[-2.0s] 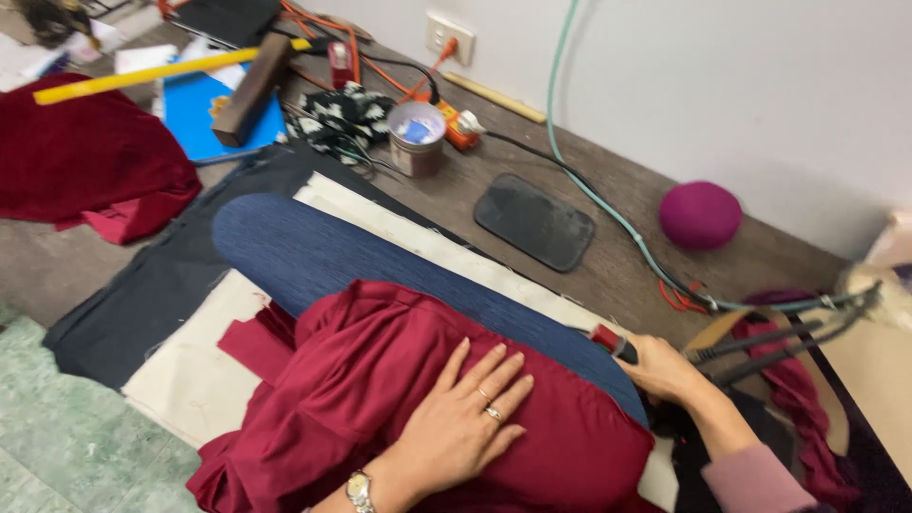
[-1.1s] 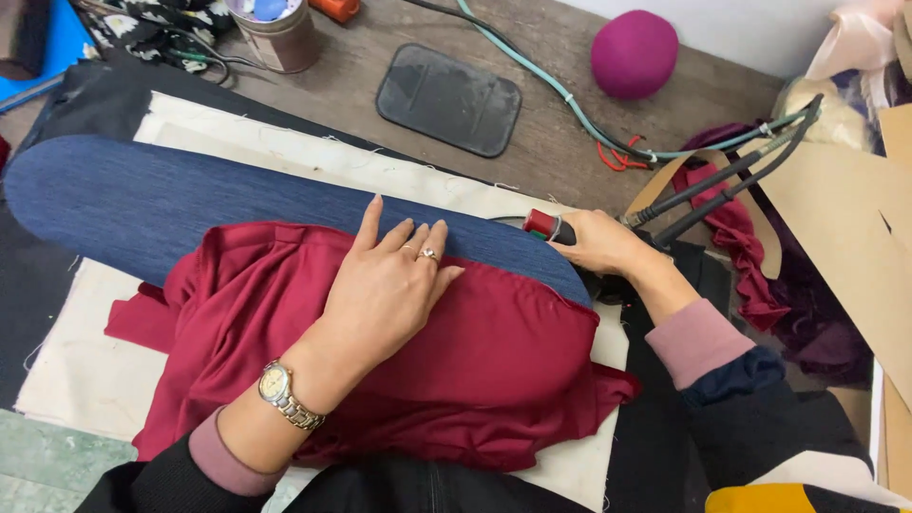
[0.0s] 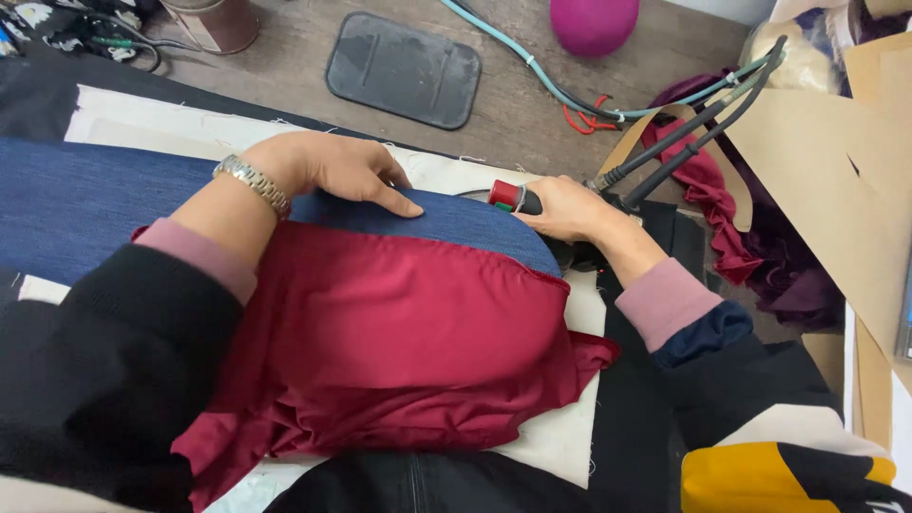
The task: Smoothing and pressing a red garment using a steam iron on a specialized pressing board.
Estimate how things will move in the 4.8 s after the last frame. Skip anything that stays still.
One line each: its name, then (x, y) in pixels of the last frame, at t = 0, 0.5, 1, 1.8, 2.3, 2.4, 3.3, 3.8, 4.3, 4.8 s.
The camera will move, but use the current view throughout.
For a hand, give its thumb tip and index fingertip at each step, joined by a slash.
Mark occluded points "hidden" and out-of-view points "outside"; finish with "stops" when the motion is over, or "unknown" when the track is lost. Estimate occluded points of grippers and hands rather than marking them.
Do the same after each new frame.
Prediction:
steam iron with red knob: (546, 218) (542, 217) (538, 216) (541, 217) (539, 216) (538, 216) (540, 208) (543, 213) (585, 242) (648, 220)
red garment: (378, 349) (378, 349) (378, 349) (345, 335) (335, 341) (333, 340) (329, 355) (326, 342) (323, 335) (302, 342)
left hand: (420, 212)/(407, 196) (422, 213)/(411, 194) (424, 217)/(412, 199) (484, 332)/(477, 246) (525, 348)/(511, 257) (526, 350)/(512, 258) (473, 339)/(445, 247) (470, 338)/(448, 247) (468, 339)/(448, 246) (470, 341)/(442, 251)
right hand: (507, 218)/(523, 217) (503, 220)/(520, 215) (501, 219)/(525, 216) (504, 218)/(527, 216) (504, 217)/(525, 217) (505, 217)/(530, 218) (501, 214)/(523, 221) (506, 215)/(515, 208) (553, 216)/(580, 229) (642, 182)/(680, 205)

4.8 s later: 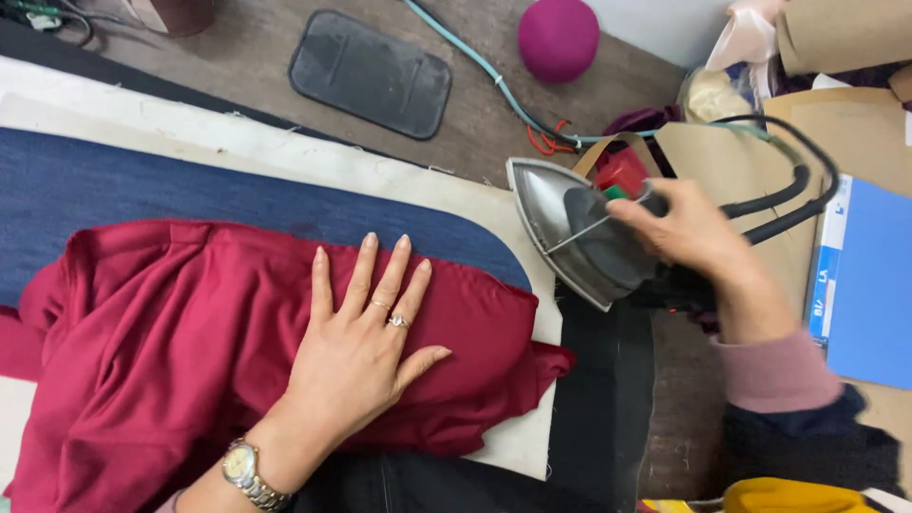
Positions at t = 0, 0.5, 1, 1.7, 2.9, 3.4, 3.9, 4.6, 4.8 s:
steam iron with red knob: (613, 239) (547, 274) (453, 245) (443, 244) (443, 247) (516, 201) (604, 308) (514, 419) (477, 373)
red garment: (278, 356) (285, 358) (268, 365) (279, 354) (315, 347) (296, 358) (296, 352) (275, 333) (266, 321)
left hand: (451, 353)/(427, 263) (295, 338)/(286, 315) (249, 240)/(236, 223) (267, 239)/(239, 241) (261, 232)/(235, 229) (230, 236)/(194, 207) (252, 244)/(231, 212) (301, 266)/(308, 217) (295, 252)/(303, 217)
right hand: (609, 205)/(641, 228) (575, 279)/(578, 247) (457, 270)/(484, 225) (431, 253)/(471, 224) (396, 231)/(487, 195) (473, 179)/(562, 155) (585, 263)/(618, 273) (526, 380)/(547, 427) (477, 335)/(521, 395)

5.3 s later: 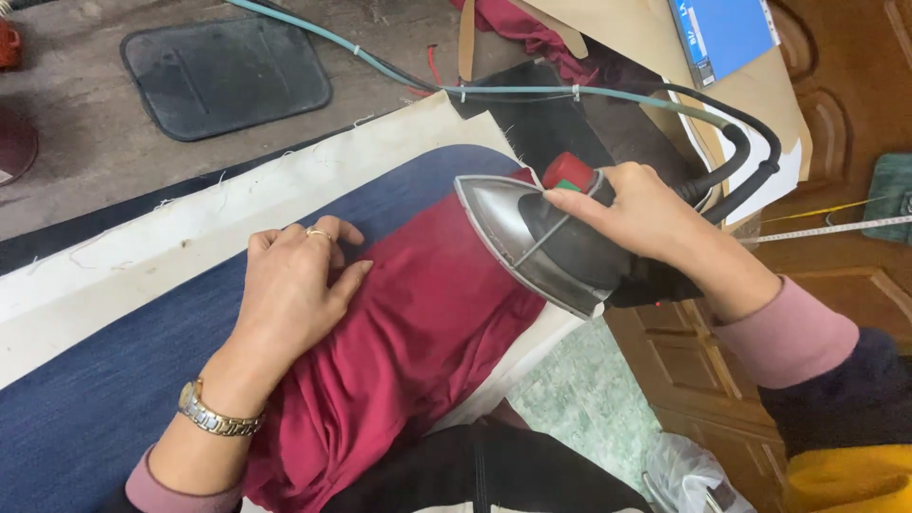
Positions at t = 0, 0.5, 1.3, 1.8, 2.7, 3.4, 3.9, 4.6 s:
steam iron with red knob: (567, 242) (654, 190) (473, 133) (476, 141) (559, 87) (633, 181) (587, 229) (632, 241)
red garment: (392, 335) (406, 347) (433, 328) (439, 317) (471, 341) (437, 335) (398, 359) (398, 359)
left hand: (359, 272)/(355, 247) (364, 281)/(346, 250) (551, 218)/(534, 184) (559, 196)/(531, 172) unknown
right hand: (555, 195)/(593, 222) (644, 137)/(711, 152) (497, 154)/(466, 82) (505, 163)/(450, 103) (544, 73)/(575, 25) (622, 152)/(661, 148) (580, 189)/(609, 203) (623, 193)/(659, 216)

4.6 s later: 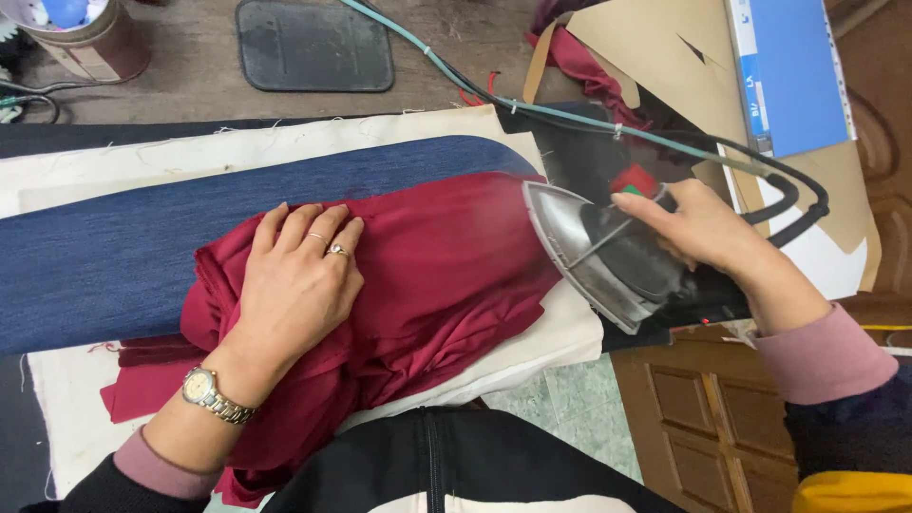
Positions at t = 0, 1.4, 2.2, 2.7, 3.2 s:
steam iron with red knob: (620, 256) (329, 43) (285, 44) stops
dark wooden clapper block: hidden outside outside outside (324, 96)
red garment: (363, 306) (376, 277) stops
left hand: (347, 262)/(359, 225) (221, 202)/(221, 182) outside unknown
right hand: (617, 201)/(651, 234) (287, 13)/(332, 21) (339, 20)/(342, 13) (628, 153)/(619, 165) (567, 142)/(558, 141)

